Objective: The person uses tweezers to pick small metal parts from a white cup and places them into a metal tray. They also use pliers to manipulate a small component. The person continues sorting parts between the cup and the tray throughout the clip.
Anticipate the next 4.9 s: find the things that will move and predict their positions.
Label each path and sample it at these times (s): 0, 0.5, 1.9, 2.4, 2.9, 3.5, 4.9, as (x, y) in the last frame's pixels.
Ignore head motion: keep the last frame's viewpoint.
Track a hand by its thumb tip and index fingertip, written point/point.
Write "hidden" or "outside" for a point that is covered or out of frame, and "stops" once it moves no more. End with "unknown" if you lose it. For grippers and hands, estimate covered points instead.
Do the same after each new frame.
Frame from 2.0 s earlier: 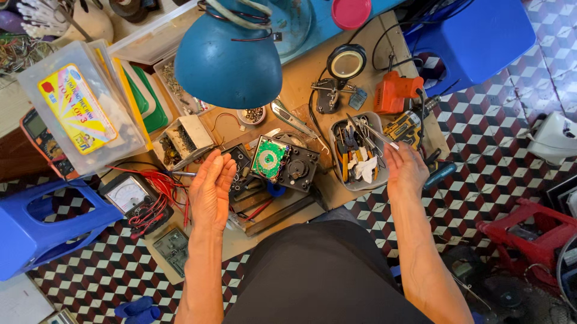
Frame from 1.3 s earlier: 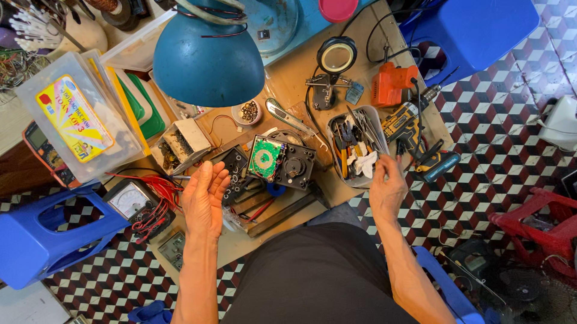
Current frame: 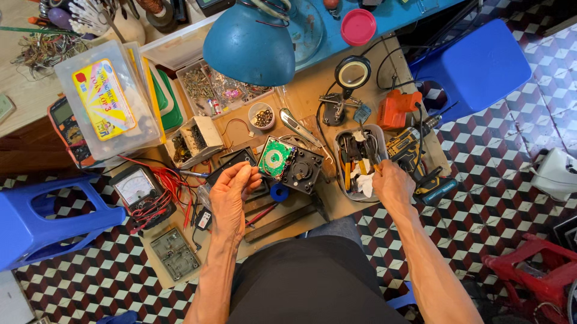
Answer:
yellow-handled long-nose pliers: (371, 158) (368, 163) (323, 170) (303, 135) (302, 132) (305, 130) (311, 133)
tiny metal component: hidden hidden (269, 121) (268, 98) (269, 95) (272, 97) (276, 106)
left hand: (244, 171)/(246, 164) (257, 172)/(260, 167) (257, 131)/(263, 122) (252, 102)/(258, 94) (257, 98)/(261, 90) (262, 99)/(266, 93) (264, 109)/(275, 102)
right hand: (377, 170)/(380, 166) (372, 172)/(377, 164) (319, 177)/(310, 178) (304, 142)/(296, 149) (305, 137)/(294, 143) (308, 136)/(297, 142) (310, 144)/(310, 155)

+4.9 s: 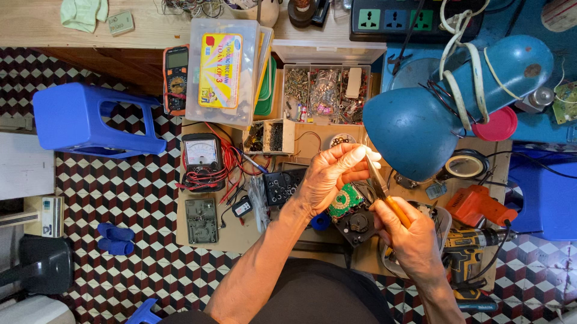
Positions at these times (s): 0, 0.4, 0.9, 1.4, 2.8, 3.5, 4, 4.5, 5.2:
yellow-handled long-nose pliers: (385, 195) (389, 195) (394, 203) (395, 201) (403, 192) (399, 197) (402, 195) (405, 191) (403, 196)
tiny metal component: (367, 154) (370, 158) (372, 160) (373, 162) (374, 155) (375, 158) (372, 161) (376, 152) (383, 152)
left hand: (355, 153)/(369, 151) (359, 155)/(369, 152) (360, 156)/(376, 156) (366, 156)/(374, 159) (359, 148)/(375, 152) (366, 153)/(375, 155) (369, 153)/(372, 156) (366, 147)/(376, 154) (368, 153)/(380, 150)
right hand: (379, 206)/(372, 213) (387, 206)/(394, 201) (393, 211)/(385, 224) (394, 211)/(394, 216) (398, 201)/(399, 217) (397, 205)/(393, 224) (408, 209)/(413, 204) (405, 202)/(407, 203) (406, 201)/(394, 215)

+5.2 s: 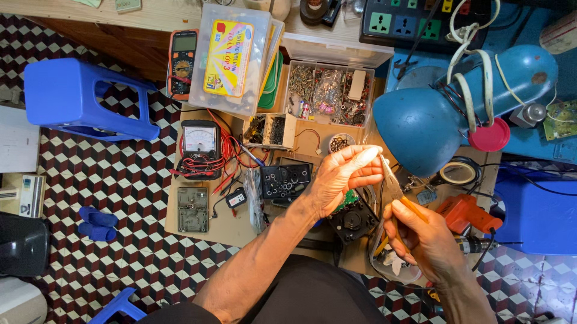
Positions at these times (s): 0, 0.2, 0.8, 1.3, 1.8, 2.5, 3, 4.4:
right hand: (400, 203)/(387, 216) (396, 204)/(384, 216) (398, 206)/(378, 215) (397, 208)/(380, 219) (394, 208)/(377, 217) (391, 212)/(375, 218) (398, 212)/(378, 221) (398, 213)/(381, 224)

